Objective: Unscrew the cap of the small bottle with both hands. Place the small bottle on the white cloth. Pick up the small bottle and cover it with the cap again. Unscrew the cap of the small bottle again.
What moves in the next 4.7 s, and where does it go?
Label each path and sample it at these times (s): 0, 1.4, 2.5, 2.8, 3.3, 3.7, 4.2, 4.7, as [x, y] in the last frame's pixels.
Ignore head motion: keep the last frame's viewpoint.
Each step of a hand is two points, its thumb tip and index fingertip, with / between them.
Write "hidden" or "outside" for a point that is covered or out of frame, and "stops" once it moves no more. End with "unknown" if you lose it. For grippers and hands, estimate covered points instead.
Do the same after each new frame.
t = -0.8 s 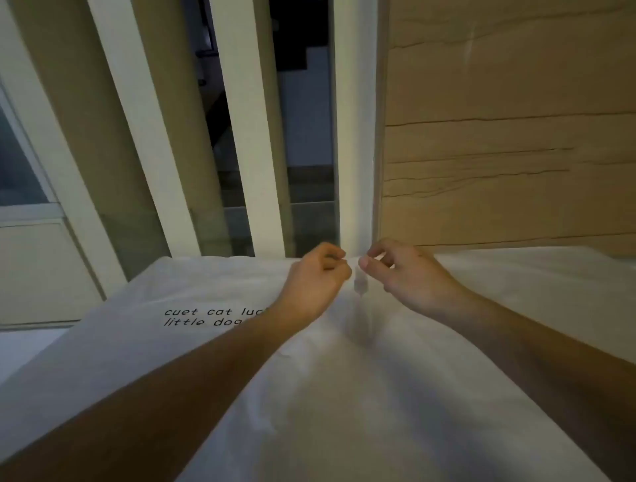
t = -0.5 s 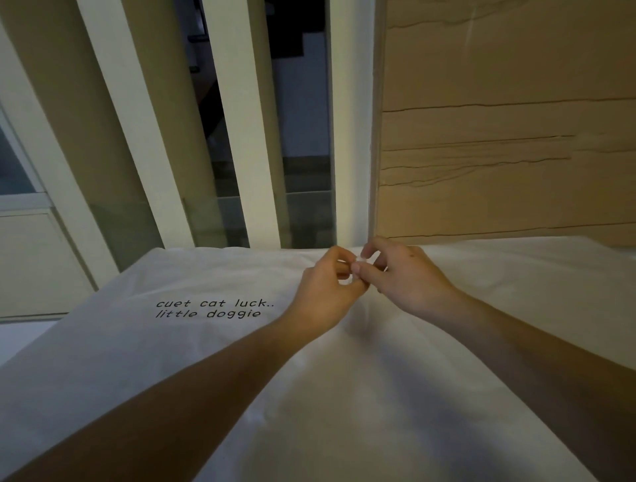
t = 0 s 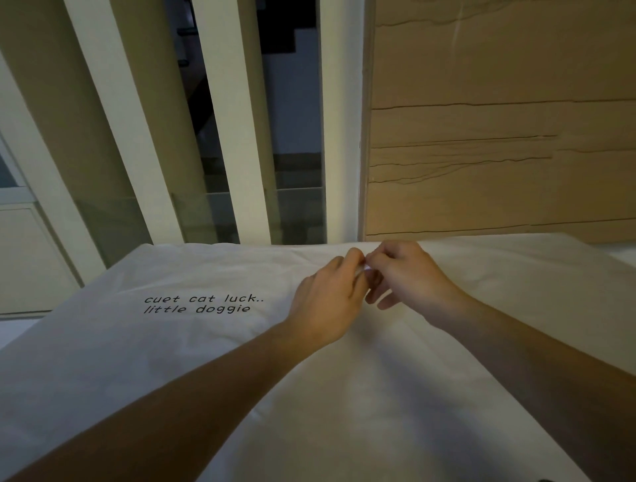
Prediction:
small clear bottle: hidden [351, 315] [356, 312] [347, 314] [347, 315] [340, 313] [291, 286] [314, 307]
white bottle cap: [367, 267] [366, 304] [373, 305] [375, 308] [374, 308] [373, 308] [406, 286] [366, 319]
left hand: [370, 267]/[367, 266] [356, 325]/[356, 306] [375, 328]/[359, 303] [364, 331]/[357, 304] [360, 324]/[350, 298] [356, 331]/[355, 307] [305, 294]/[296, 275] [325, 280]/[311, 272]
right hand: [371, 256]/[364, 269] [404, 326]/[407, 322] [368, 290]/[372, 314] [360, 318]/[362, 296] [354, 298]/[362, 303] [364, 314]/[363, 313] [397, 284]/[393, 282] [370, 319]/[373, 313]

